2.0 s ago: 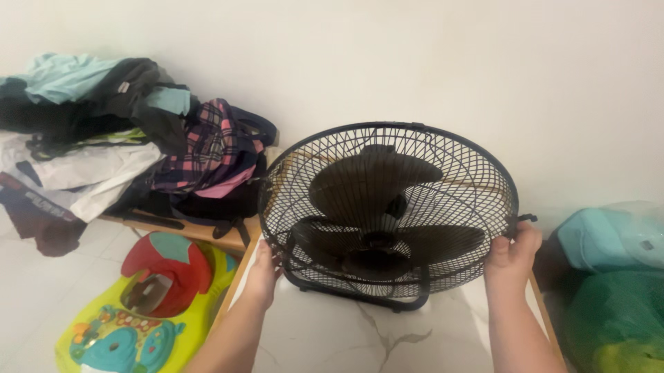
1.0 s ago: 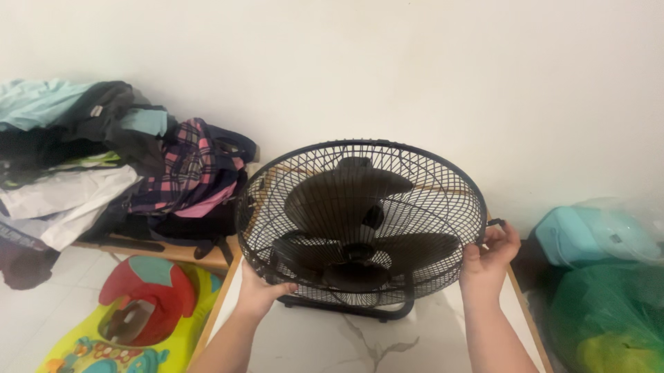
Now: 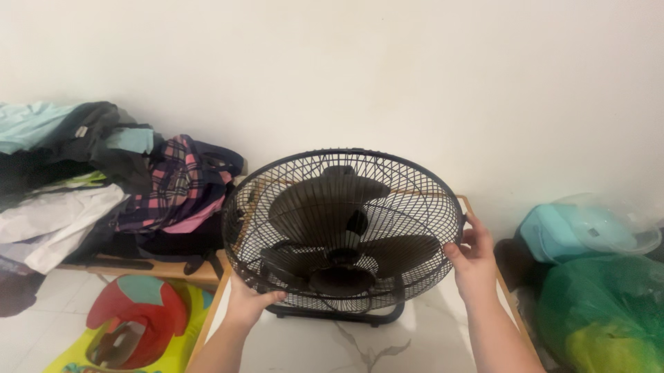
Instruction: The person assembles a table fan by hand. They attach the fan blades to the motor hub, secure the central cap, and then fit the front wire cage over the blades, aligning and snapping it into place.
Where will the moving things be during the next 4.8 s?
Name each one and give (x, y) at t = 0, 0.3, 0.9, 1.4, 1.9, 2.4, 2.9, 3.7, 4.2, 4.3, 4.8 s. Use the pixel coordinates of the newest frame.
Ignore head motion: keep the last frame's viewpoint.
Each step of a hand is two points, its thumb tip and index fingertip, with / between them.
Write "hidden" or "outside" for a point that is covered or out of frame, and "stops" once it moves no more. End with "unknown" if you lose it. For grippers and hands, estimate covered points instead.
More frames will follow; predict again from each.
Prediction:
left hand: (284, 295)/(247, 261) (283, 293)/(251, 258) (282, 293)/(249, 254) (283, 295)/(259, 256) (283, 297)/(258, 257) (280, 297)/(244, 259) (256, 266)/(193, 217) (253, 250)/(221, 219) (254, 249)/(216, 215) (264, 255)/(196, 196) (314, 248)/(269, 159)
right hand: (444, 245)/(468, 217) (443, 244)/(465, 216) (443, 241)/(462, 213) (459, 213)/(452, 215) (464, 211)/(459, 191) (383, 253)/(435, 161) (386, 253)/(437, 167) (383, 251)/(438, 170) (383, 251)/(436, 170) (384, 251)/(436, 169) (396, 260)/(466, 206)

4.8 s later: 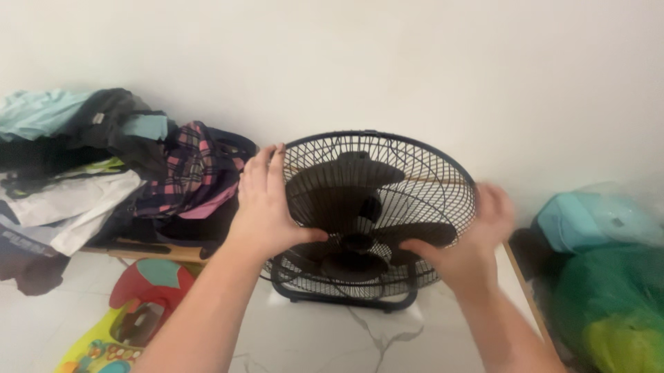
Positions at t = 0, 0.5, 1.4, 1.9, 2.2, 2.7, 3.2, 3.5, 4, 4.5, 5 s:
left hand: (324, 235)/(277, 144) (322, 235)/(277, 147) (321, 235)/(276, 148) (321, 237)/(276, 148) (323, 237)/(279, 151) (329, 237)/(281, 146) (235, 254)/(249, 261) (264, 264)/(287, 268) (271, 262)/(298, 272) (271, 261)/(302, 272) (244, 247)/(224, 226)
right hand: (407, 248)/(482, 192) (426, 294)/(396, 283) (432, 282)/(407, 270) (425, 304)/(410, 283) (412, 304)/(411, 286) (391, 218)/(429, 128) (393, 218)/(429, 141) (391, 218)/(425, 137) (393, 221)/(426, 144) (390, 224)/(422, 145) (446, 224)/(501, 146)

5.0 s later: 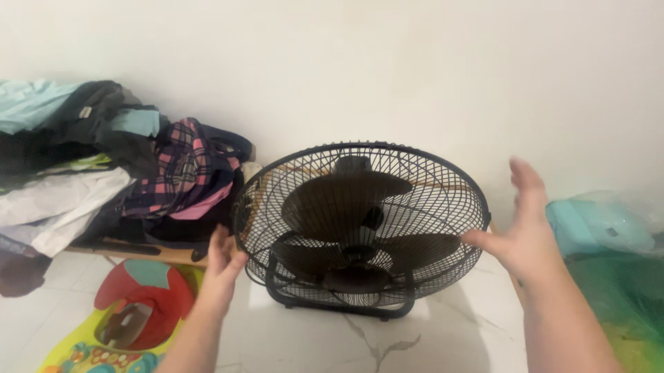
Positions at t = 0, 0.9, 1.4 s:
left hand: (242, 252)/(222, 228) (232, 249)/(228, 230) (285, 328)/(280, 299)
right hand: (456, 238)/(517, 161) (484, 262)/(513, 231) (399, 339)/(397, 313)

